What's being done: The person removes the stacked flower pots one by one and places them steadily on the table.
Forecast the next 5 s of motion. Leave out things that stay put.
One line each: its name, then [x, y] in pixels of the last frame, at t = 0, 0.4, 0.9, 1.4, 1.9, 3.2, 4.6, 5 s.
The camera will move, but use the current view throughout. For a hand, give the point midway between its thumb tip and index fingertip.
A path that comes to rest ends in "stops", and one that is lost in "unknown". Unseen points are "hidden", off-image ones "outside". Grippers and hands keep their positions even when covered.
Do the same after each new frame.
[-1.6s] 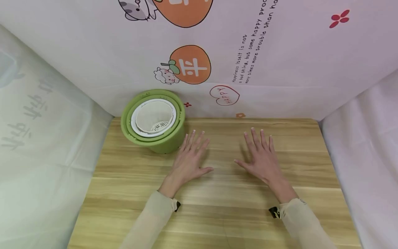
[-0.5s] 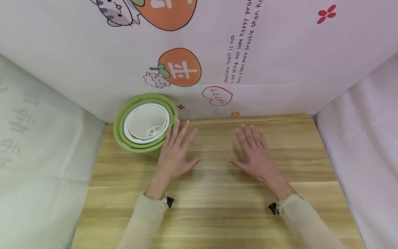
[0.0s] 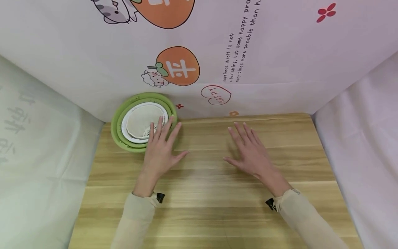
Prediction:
left hand: [187, 138] [179, 133] [169, 131] [157, 127] [145, 123] [136, 117] [132, 118] [130, 119]

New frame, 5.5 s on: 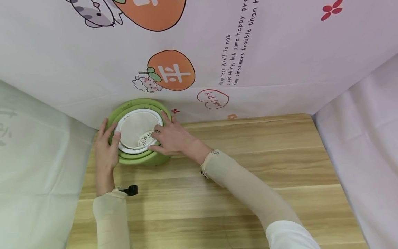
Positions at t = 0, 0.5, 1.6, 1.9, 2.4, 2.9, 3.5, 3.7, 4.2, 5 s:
cream faceted flower pot: [139, 131] [137, 131] [137, 129] [136, 129] [135, 127] [134, 125] [134, 122] [132, 121] [129, 117] [132, 112]
left hand: [120, 126] [117, 126] [120, 127] [119, 127] [117, 128] [115, 130] stops
right hand: [155, 142] [154, 141] [150, 141] [149, 141] [149, 140] [148, 138] [148, 137] [146, 135] [143, 132] [146, 129]

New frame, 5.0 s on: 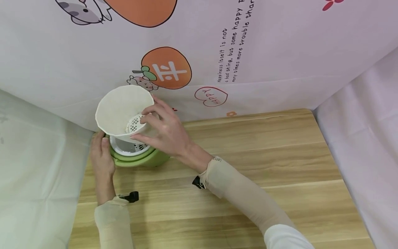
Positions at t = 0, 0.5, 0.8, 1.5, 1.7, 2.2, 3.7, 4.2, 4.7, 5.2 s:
cream faceted flower pot: [126, 113] [136, 107] [142, 105] [157, 100] [163, 100] [180, 100] [205, 105] [211, 108] [216, 110] [224, 112]
right hand: [141, 130] [150, 125] [155, 123] [170, 118] [175, 120] [191, 117] [214, 121] [220, 123] [226, 126] [232, 126]

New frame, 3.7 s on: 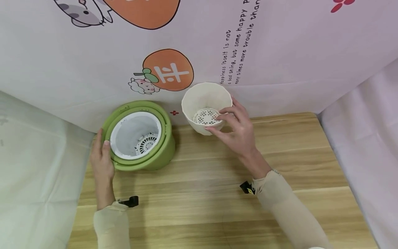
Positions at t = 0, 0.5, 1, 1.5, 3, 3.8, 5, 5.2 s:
cream faceted flower pot: [207, 108] [213, 110] [218, 112] [226, 114] [249, 118] [260, 118] [270, 120] [270, 120]
right hand: [217, 124] [223, 126] [228, 128] [235, 128] [259, 132] [269, 132] [278, 134] [280, 134]

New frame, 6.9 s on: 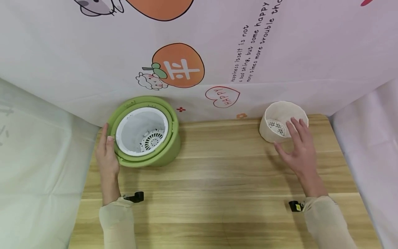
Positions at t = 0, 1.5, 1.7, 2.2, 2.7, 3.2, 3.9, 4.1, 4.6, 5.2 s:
right hand: [285, 133] [247, 124] [240, 125] [228, 126] [218, 129] [206, 129] [194, 131] [190, 131] [181, 134] [171, 135]

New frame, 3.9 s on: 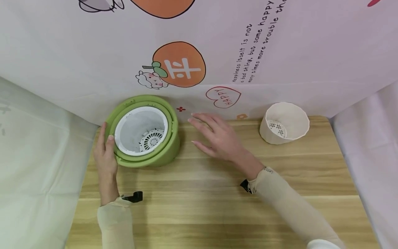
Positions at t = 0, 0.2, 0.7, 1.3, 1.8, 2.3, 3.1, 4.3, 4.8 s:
right hand: [194, 131] [190, 132] [181, 134] [171, 135] [165, 139] [162, 137] [156, 141] [158, 145] [160, 147]

